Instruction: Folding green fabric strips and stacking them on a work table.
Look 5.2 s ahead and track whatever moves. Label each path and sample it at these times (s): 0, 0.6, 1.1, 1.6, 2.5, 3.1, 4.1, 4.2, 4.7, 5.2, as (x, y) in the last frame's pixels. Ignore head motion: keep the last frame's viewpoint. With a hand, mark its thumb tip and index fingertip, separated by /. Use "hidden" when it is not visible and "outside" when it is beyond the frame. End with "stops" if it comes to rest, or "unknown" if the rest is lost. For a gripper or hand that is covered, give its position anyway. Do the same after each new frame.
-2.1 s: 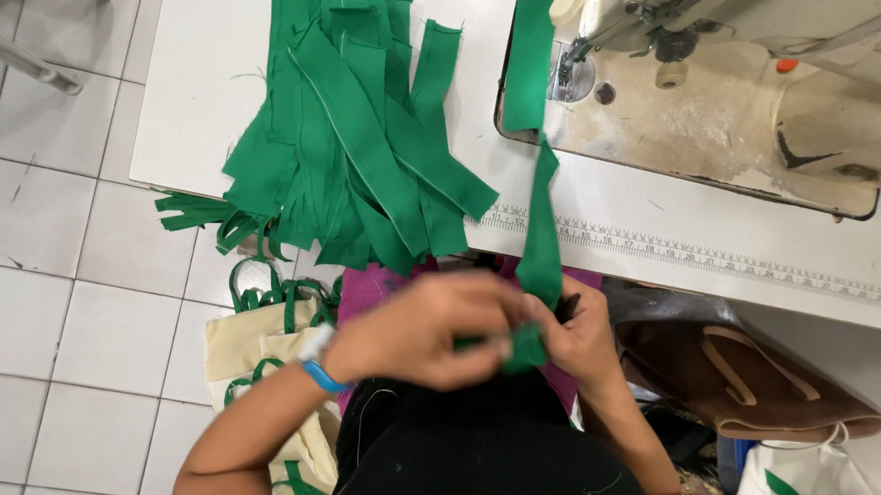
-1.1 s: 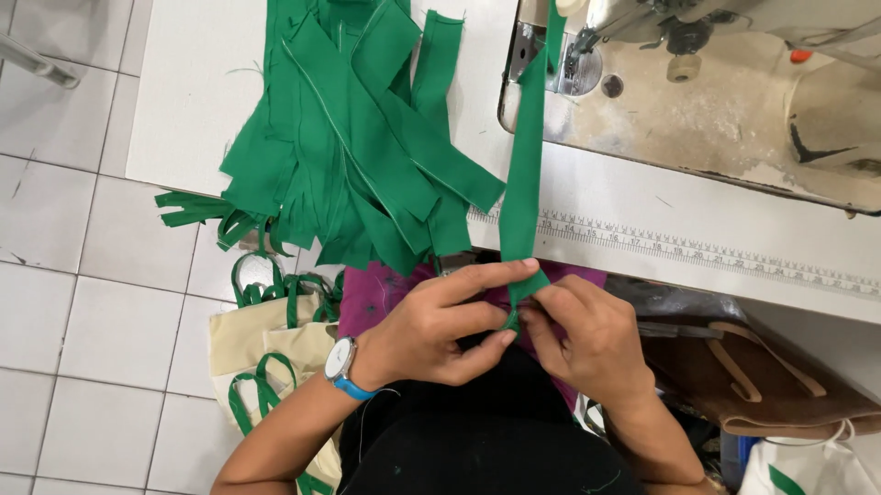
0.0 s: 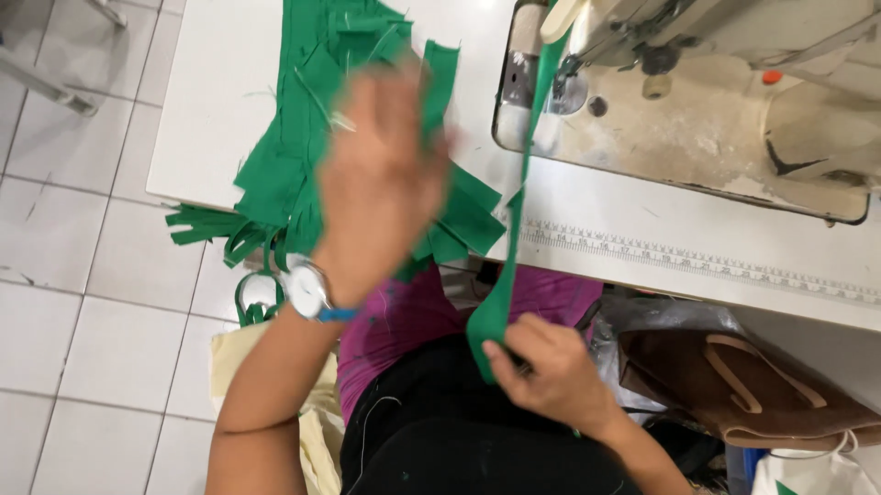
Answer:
dark thread snips: (518, 362) (553, 315) (534, 313) (557, 328) (537, 306) (531, 296) (508, 376) (538, 359) (528, 304) (547, 289)
green fabric strip: (447, 220) (406, 154) (406, 154) (406, 154) hidden hidden hidden hidden hidden hidden
green fabric strip: (493, 316) (480, 355) (472, 350) (436, 258) (423, 148) (423, 148) hidden hidden hidden hidden
green fabric strip: (542, 89) (514, 212) (506, 207) (523, 283) (496, 333) (502, 310) (380, 126) stops
green fabric strip: hidden (540, 36) (540, 36) (558, 50) (509, 185) (519, 170) (465, 324) (459, 348) (497, 314) (497, 367)
green fabric strip: hidden hidden hidden outside outside outside (510, 83) (507, 91) (532, 189) (517, 238)
green fabric strip: hidden hidden hidden hidden hidden hidden outside outside outside (539, 26)
left hand: (465, 147)/(416, 103) (499, 328)/(486, 331) (500, 335)/(484, 335) (452, 177)/(438, 174) (495, 324)/(485, 321) (508, 326)/(495, 326) (522, 213)/(477, 197) (501, 234)/(474, 226) (497, 317)/(484, 317) (499, 362)/(489, 359)
right hand: (489, 343)/(513, 356) (558, 320)/(548, 316) (545, 316)/(537, 310) (526, 311)/(532, 322) (540, 313)/(534, 306) (529, 301)/(531, 289) (481, 369)/(487, 368) (474, 388)/(479, 371) (519, 308)/(529, 302) (531, 287)/(537, 299)

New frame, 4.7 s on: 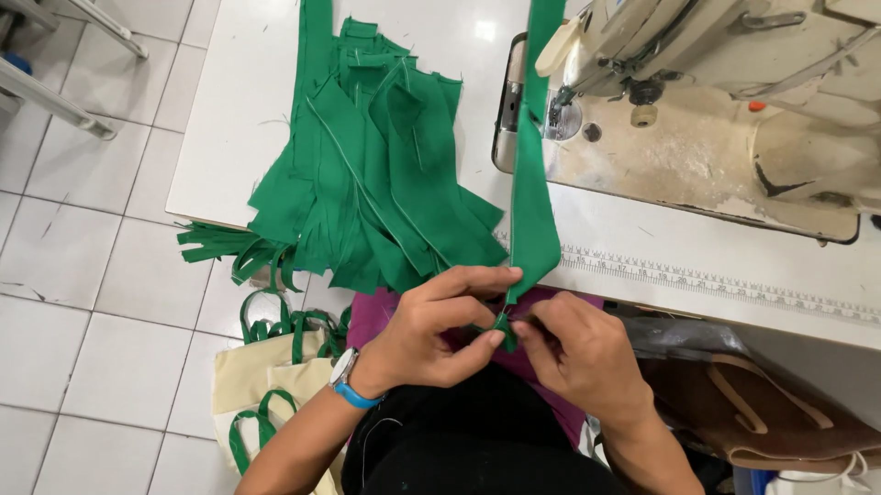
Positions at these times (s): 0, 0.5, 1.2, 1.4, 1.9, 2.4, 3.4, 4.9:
dark thread snips: (531, 322) (549, 307) (510, 362) (543, 318) (520, 322) (548, 344) (521, 311) (528, 334)
green fabric strip: (501, 330) (502, 381) (420, 172) (420, 172) (420, 172) (420, 172) hidden hidden
green fabric strip: (533, 213) (519, 258) (454, 369) (476, 331) (477, 337) (440, 319) (409, 176) hidden
green fabric strip: (541, 48) (534, 63) (512, 127) (494, 199) (501, 212) (516, 302) (487, 336) (425, 186)
green fabric strip: hidden hidden hidden (514, 69) (514, 69) (535, 114) (499, 223) (477, 397)
green fabric strip: hidden hidden hidden hidden hidden hidden (526, 82) (517, 230)
left hand: (501, 334)/(489, 334) (504, 378)/(494, 374) (486, 262)/(475, 258) (481, 333)/(471, 334) (492, 344)/(486, 344) (460, 226)/(457, 210) (507, 349)/(497, 347) (501, 366)/(471, 364)
right hand: (522, 326)/(532, 320) (534, 305)/(540, 317) (500, 382)/(494, 357) (548, 324)/(538, 319) (527, 323)/(525, 313) (516, 333)/(523, 337) (524, 319)/(524, 310) (522, 333)/(531, 327)

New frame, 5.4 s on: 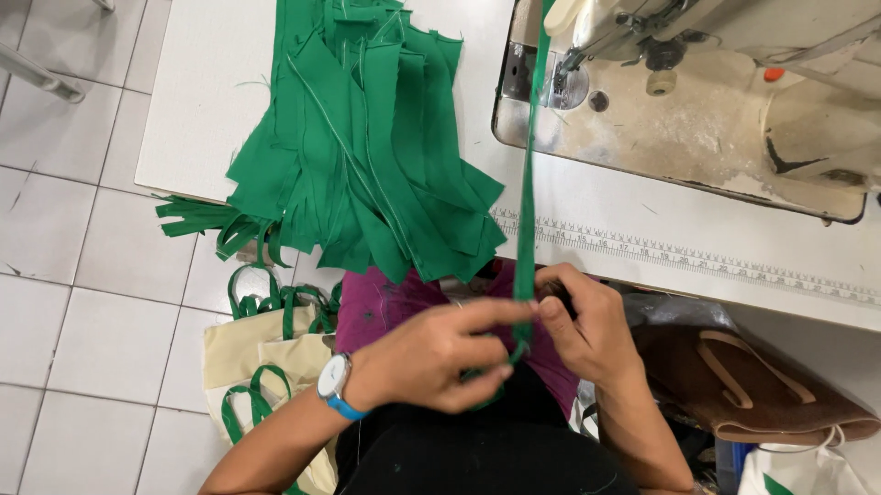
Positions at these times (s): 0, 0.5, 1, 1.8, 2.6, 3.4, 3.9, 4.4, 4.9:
dark thread snips: (553, 293) (530, 368) (555, 311) (553, 307) hidden (559, 311) (544, 354) (531, 314) (534, 333)
green fabric strip: (496, 368) (439, 213) (416, 157) (416, 157) hidden hidden hidden hidden hidden
green fabric strip: (526, 227) (514, 318) (492, 336) (513, 371) (401, 193) stops
green fabric strip: (541, 55) (547, 82) (520, 170) (509, 225) (472, 345) (517, 386) (433, 135) stops
green fabric strip: hidden hidden (515, 25) (513, 64) (505, 160) (520, 231) (473, 338) (481, 353) (489, 359)
green fabric strip: hidden hidden hidden hidden (533, 21) (542, 63) (530, 108) (516, 190) (509, 194)
left hand: (508, 371)/(488, 367) (472, 128)/(431, 97) (501, 327)/(494, 324) (505, 362)/(495, 364) (496, 300)/(491, 298) (507, 380)/(501, 377) (520, 244)/(479, 240) (499, 339)/(488, 339) (503, 365)/(492, 362)
right hand: (542, 300)/(529, 295) (498, 351)/(512, 356) (564, 313)/(550, 317) (523, 301)/(539, 318) (568, 315)/(545, 319) (527, 300)/(545, 321) (480, 379)/(508, 385) (528, 316)/(535, 310) (557, 294)/(533, 296)

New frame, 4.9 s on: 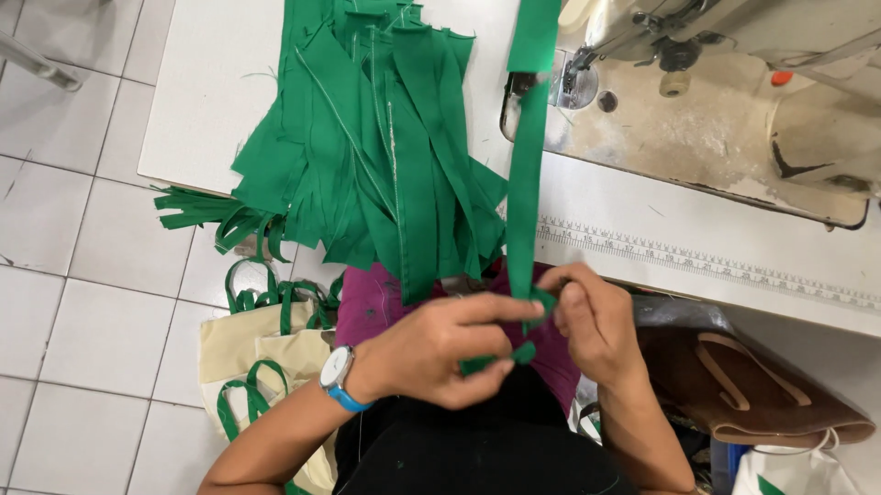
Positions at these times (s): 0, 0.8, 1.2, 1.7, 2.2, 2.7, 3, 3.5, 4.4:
dark thread snips: (542, 333) (546, 364) (555, 313) (565, 295) (592, 339) (556, 322) (536, 312) (529, 309) (529, 361)
green fabric strip: (498, 359) (386, 137) (386, 137) hidden hidden hidden hidden hidden hidden
green fabric strip: (524, 193) (479, 350) (530, 332) (551, 359) (414, 175) (419, 162) (419, 162) (419, 162) hidden
green fabric strip: (534, 34) (526, 95) (522, 178) (541, 212) (518, 272) (491, 411) (479, 411) (476, 406) (420, 242)
green fabric strip: hidden hidden (559, 52) (559, 52) (544, 93) (544, 191) (536, 206) (529, 189) (516, 311)
green fabric strip: hidden hidden hidden hidden hidden (566, 60) (566, 60) (566, 60) (566, 90)
left hand: (512, 365)/(501, 361) (501, 249)/(480, 248) (511, 345)/(499, 348) (513, 375)/(502, 375) (446, 176)/(410, 136) (529, 335)/(523, 331) (521, 352)/(512, 350) (520, 344)/(515, 343) (468, 108)/(440, 69)
right hand: (566, 294)/(540, 296) (487, 401)/(499, 392) (560, 315)/(554, 314) (555, 298)/(540, 295) (527, 335)/(541, 344) (580, 339)/(557, 343) (537, 317)/(549, 308) (533, 318)/(533, 311) (503, 346)/(515, 350)

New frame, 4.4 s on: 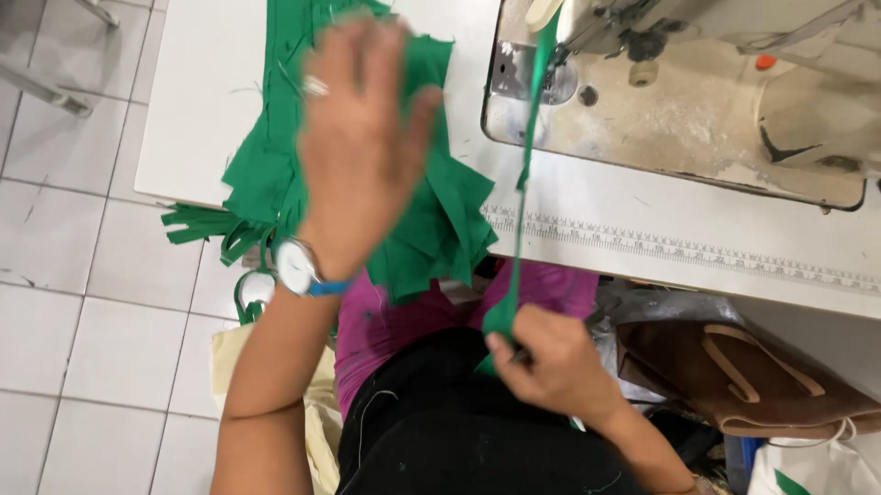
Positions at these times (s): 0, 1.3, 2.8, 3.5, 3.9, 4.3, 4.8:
dark thread snips: (520, 355) (504, 301) (546, 335) (527, 315) (516, 302) (515, 292) (559, 294)
pile of green fabric strips: (351, 158) (351, 158) (337, 125) (308, 111) stops
green fabric strip: (406, 241) (381, 164) hidden hidden hidden hidden hidden
green fabric strip: (507, 305) (485, 330) (373, 238) (323, 147) stops
green fabric strip: (538, 83) (505, 184) (507, 298) (444, 345) (492, 318) (486, 304) (431, 305)
green fabric strip: hidden (502, 55) (522, 82) (491, 154) (498, 179) (489, 167) (530, 249)
left hand: (443, 106)/(411, 70) (498, 307)/(505, 282) (439, 138)/(409, 69) (479, 270)/(468, 267) (487, 323)/(470, 320) (484, 313)/(478, 310) (439, 243)/(439, 244)
right hand: (493, 340)/(507, 344) (513, 310)/(521, 298) (511, 326)/(517, 334) (527, 348)/(492, 334) (520, 307)/(522, 294) (519, 293)/(515, 280) (529, 283)/(544, 303)

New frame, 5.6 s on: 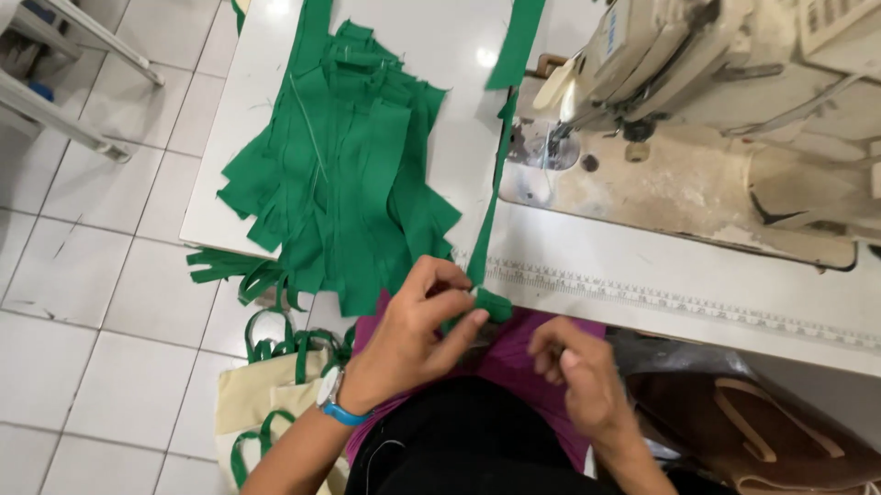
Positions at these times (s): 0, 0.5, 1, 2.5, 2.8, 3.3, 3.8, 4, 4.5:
dark thread snips: (520, 368) (522, 327) (558, 348) (523, 332) (535, 323) (567, 347) (540, 386) (544, 354) (513, 343)
green fabric strip: (461, 319) (489, 347) (530, 427) (372, 200) (372, 200) hidden hidden hidden hidden
green fabric strip: (490, 213) (511, 223) (511, 288) (487, 383) (495, 398) (411, 241) (356, 186) stops
green fabric strip: (516, 44) (516, 44) (511, 107) (499, 235) (488, 241) (533, 326) (450, 372) (431, 376) (496, 346)
green fabric strip: hidden hidden (531, 92) (531, 92) (531, 92) (544, 113) (515, 133) (488, 241) (509, 256)
left hand: (483, 314)/(475, 308) (498, 350)/(490, 355) (518, 431)/(504, 427) (489, 389)/(487, 394) (483, 405)/(480, 409) (412, 194)/(409, 189) (482, 262)/(470, 263) (487, 322)/(468, 315) (502, 363)/(482, 358)
right hand: (560, 353)/(527, 358) (517, 336)/(525, 329) (527, 338)/(530, 351) (519, 337)/(525, 324) (541, 334)/(532, 326) (535, 333)/(551, 356) (479, 431)/(481, 406) (548, 348)/(535, 357) (518, 346)/(521, 338)

